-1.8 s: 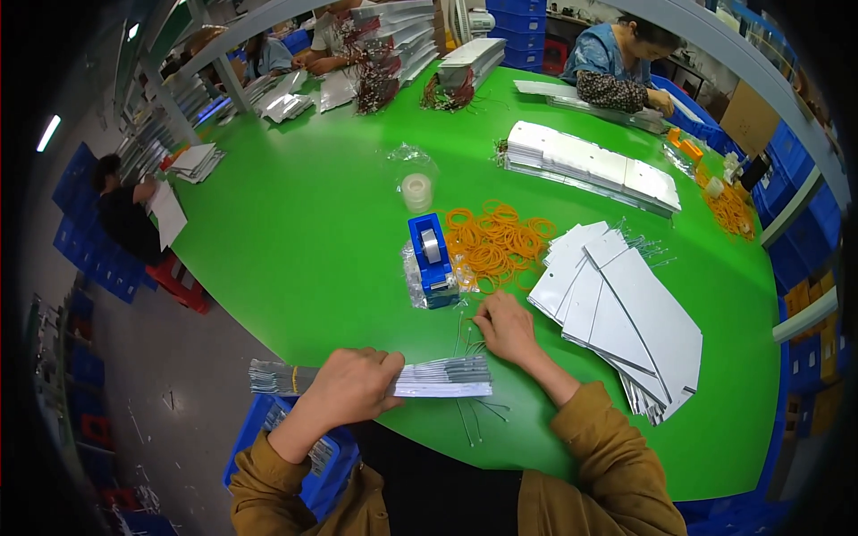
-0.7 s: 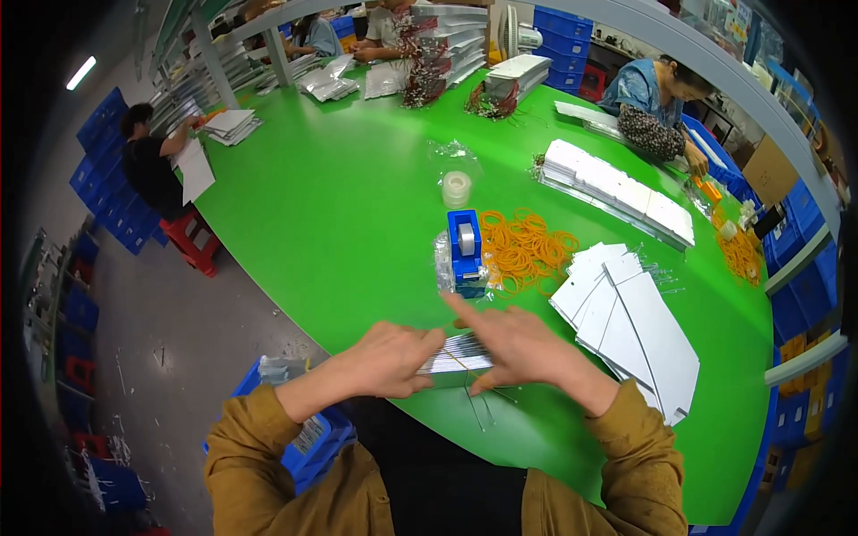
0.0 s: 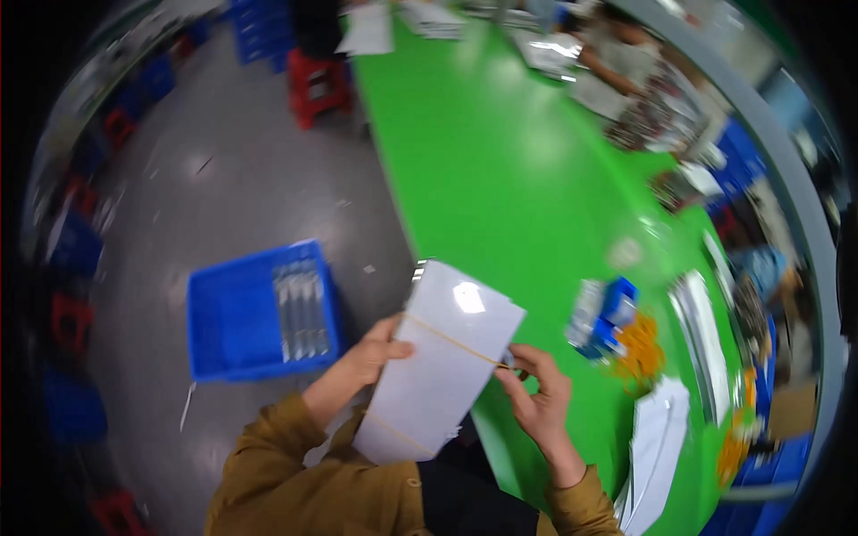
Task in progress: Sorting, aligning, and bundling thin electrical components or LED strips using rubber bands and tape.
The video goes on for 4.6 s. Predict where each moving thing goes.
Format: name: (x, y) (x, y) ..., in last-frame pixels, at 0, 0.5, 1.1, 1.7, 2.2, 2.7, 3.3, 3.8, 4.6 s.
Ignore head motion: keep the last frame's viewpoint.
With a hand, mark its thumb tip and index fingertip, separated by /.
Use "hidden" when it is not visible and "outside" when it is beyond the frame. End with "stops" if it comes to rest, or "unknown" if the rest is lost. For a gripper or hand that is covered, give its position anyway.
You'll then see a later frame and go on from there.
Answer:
banded bundle of white panels: (437, 363) (263, 294) (285, 305) (290, 307) (277, 310) (277, 328) (281, 320) (290, 309) (285, 308)
orange rubber band: (454, 342) (259, 257) (282, 280) (286, 276) (280, 288) (276, 298) (279, 289) (289, 278) (282, 279)
left hand: (416, 357)/(431, 327) (267, 286)/(256, 277) (291, 299)/(280, 300) (291, 310)/(278, 318) (273, 332)/(271, 331) (273, 330)/(262, 333) (282, 314)/(280, 316) (294, 306)/(285, 306) (294, 308)/(279, 306)
right hand: (503, 377)/(514, 346) (463, 293)/(474, 261) (462, 283)/(476, 256) (465, 289)/(479, 259) (448, 278)/(463, 246) (415, 247)/(439, 208) stops

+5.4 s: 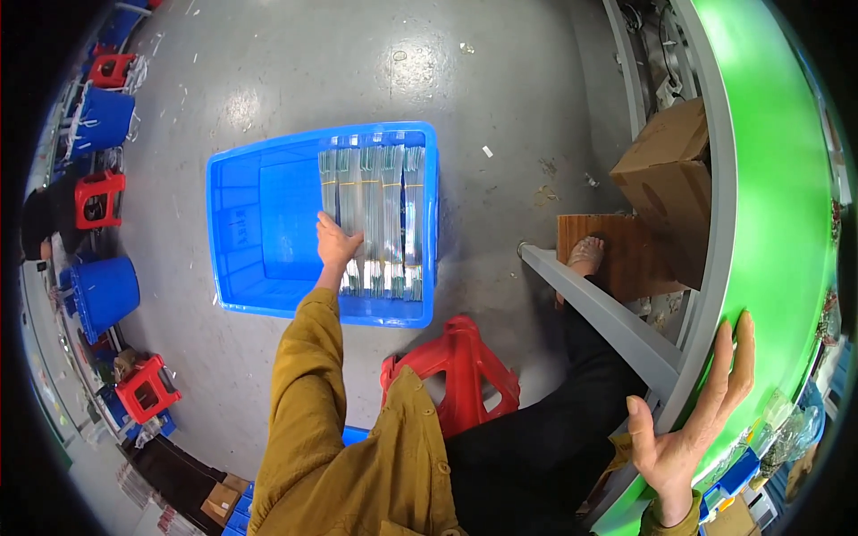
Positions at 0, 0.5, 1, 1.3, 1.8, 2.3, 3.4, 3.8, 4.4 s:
banded bundle of white panels: (330, 214) (336, 216) (332, 224) (363, 216) (397, 299) stops
left hand: (355, 232)/(327, 215) (358, 226)/(328, 218) (340, 239)/(316, 243) (386, 234)/(356, 218) outside outside outside outside outside

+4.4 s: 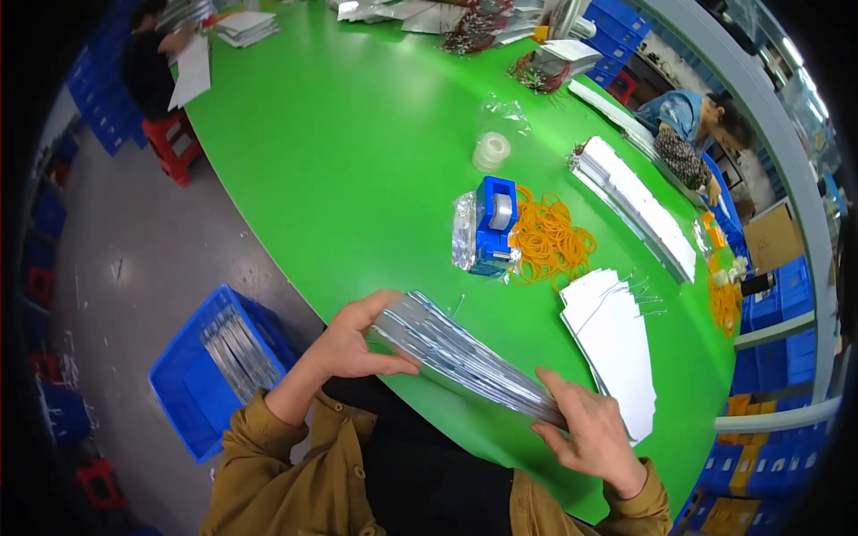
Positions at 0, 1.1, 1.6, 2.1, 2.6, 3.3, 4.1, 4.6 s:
stack of white panels with wires: (465, 362) (508, 369) (509, 380) (506, 383) (505, 379) (503, 377) (505, 377) (499, 373)
left hand: (408, 372)/(418, 305) (400, 269)/(420, 249) (404, 279)/(427, 266) (402, 283)/(424, 269) (402, 283)/(426, 267) (401, 284)/(424, 262) (403, 297)/(418, 249) (400, 300)/(418, 240)
right hand: (538, 433)/(543, 373) (565, 446)/(572, 419) (551, 422)/(551, 377) (548, 415)/(548, 382) (547, 414)/(545, 393) (543, 425)/(544, 393) (546, 421)/(547, 394) (550, 409)/(548, 385)

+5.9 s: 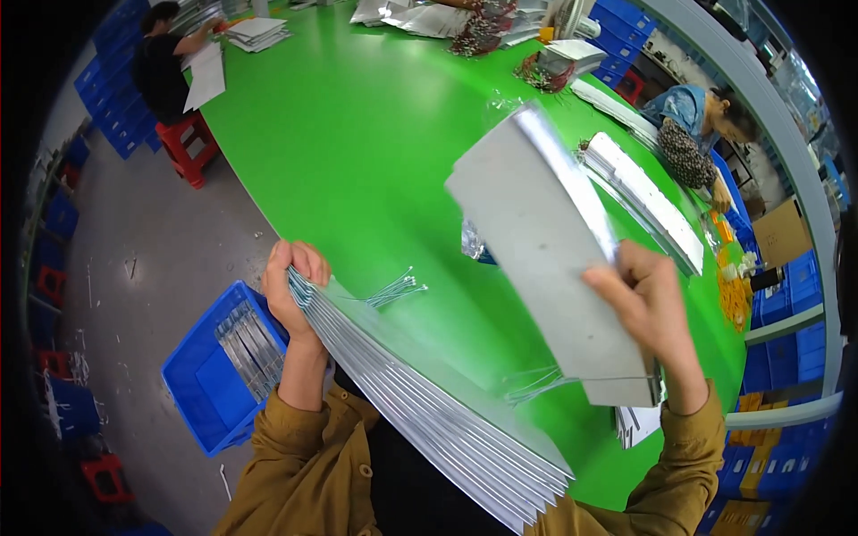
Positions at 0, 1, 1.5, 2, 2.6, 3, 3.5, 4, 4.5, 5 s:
stack of white panels with wires: (422, 409) (476, 351) (474, 350) (499, 345) (519, 359) (521, 337) (500, 328) (538, 314) (530, 310) (505, 298)
single white panel: hidden hidden hidden (644, 314) (662, 323) (705, 290) (508, 316) hidden hidden hidden
left hand: (285, 249)/(302, 274) (377, 254)/(388, 277) (377, 253)/(388, 277) (426, 235)/(443, 227) (428, 243)/(439, 261) (420, 239)/(431, 259) (406, 253)/(414, 267) (437, 265)/(436, 250) (395, 254)/(398, 235) (527, 335)/(539, 294)
right hand: (590, 278)/(611, 289) (500, 389)/(497, 310) (500, 388)/(492, 310) (513, 371)/(507, 320) (651, 332)/(653, 318) (714, 309)/(716, 301) (500, 368)/(510, 368) (585, 346)/(630, 294) (592, 330)/(609, 322) (591, 318)/(594, 297)

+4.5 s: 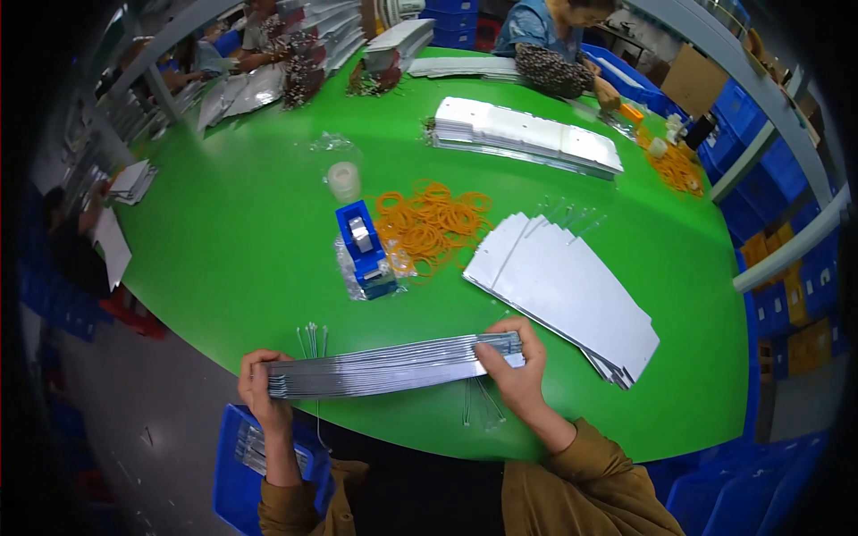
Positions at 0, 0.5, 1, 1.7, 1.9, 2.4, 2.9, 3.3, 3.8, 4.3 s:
stack of white panels with wires: (397, 367) (365, 370) (377, 399) (381, 396) (384, 395) (405, 387) (361, 320) (383, 331) (353, 340) (370, 362)
orange rubber band: hidden hidden (430, 275) (461, 385) (441, 377) (411, 356) (336, 263) (350, 237) (346, 287) (371, 386)
left hand: (267, 373)/(265, 354) (410, 389)/(397, 349) (427, 412)/(415, 387) (424, 401)/(424, 366) (425, 399)/(436, 359) (380, 391)/(362, 329) (311, 308)/(290, 257) (263, 349)/(219, 274) (327, 341)/(296, 283) (342, 361)/(306, 295)
right hand: (476, 353)/(492, 336) (471, 341)/(465, 316) (437, 275)/(438, 274) (478, 420)/(450, 349) (460, 416)/(433, 349) (485, 390)/(478, 318) (441, 361)/(438, 309) (428, 352)/(414, 324) (438, 324)/(456, 283) (409, 407)/(405, 400)

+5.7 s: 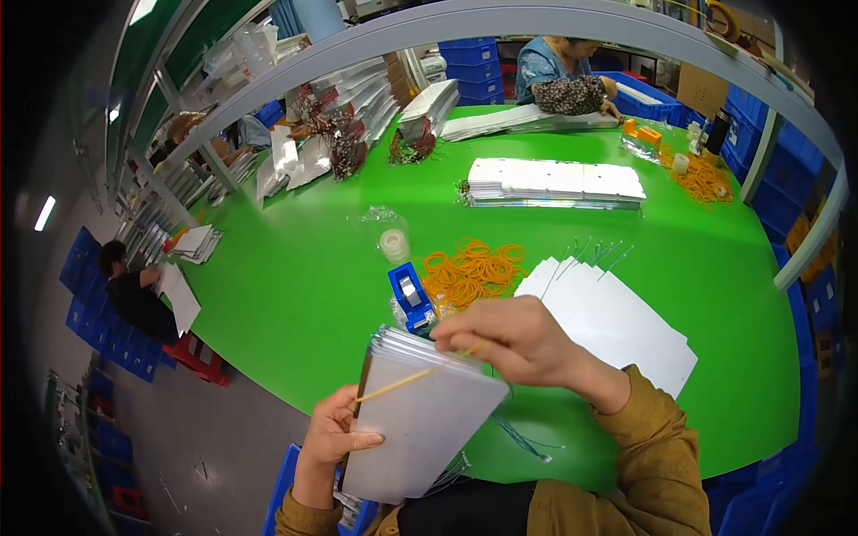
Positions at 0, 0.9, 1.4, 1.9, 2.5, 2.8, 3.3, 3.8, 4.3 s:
stack of white panels with wires: (418, 415) (407, 407) (402, 407) (403, 406) (407, 417) (404, 419) (397, 410) (399, 385) (415, 370)
orange rubber band: (399, 383) (412, 384) (405, 391) (407, 386) (424, 405) (421, 400) (409, 397) (396, 360) (372, 298)
left hand: (380, 445)/(376, 391) (378, 428)/(370, 368) (374, 426)/(364, 370) (377, 420)/(366, 368) (377, 442)/(370, 381) (373, 445)/(367, 384) (369, 431)/(362, 375) (374, 393)/(363, 344) (340, 390)/(313, 343)
right hand: (461, 353)/(444, 344) (481, 378)/(472, 375) (472, 398)/(457, 377) (487, 389)/(484, 352) (525, 394)/(554, 390) (507, 383)/(534, 379) (512, 392)/(518, 381) (460, 371)/(464, 343) (463, 379)/(437, 363)

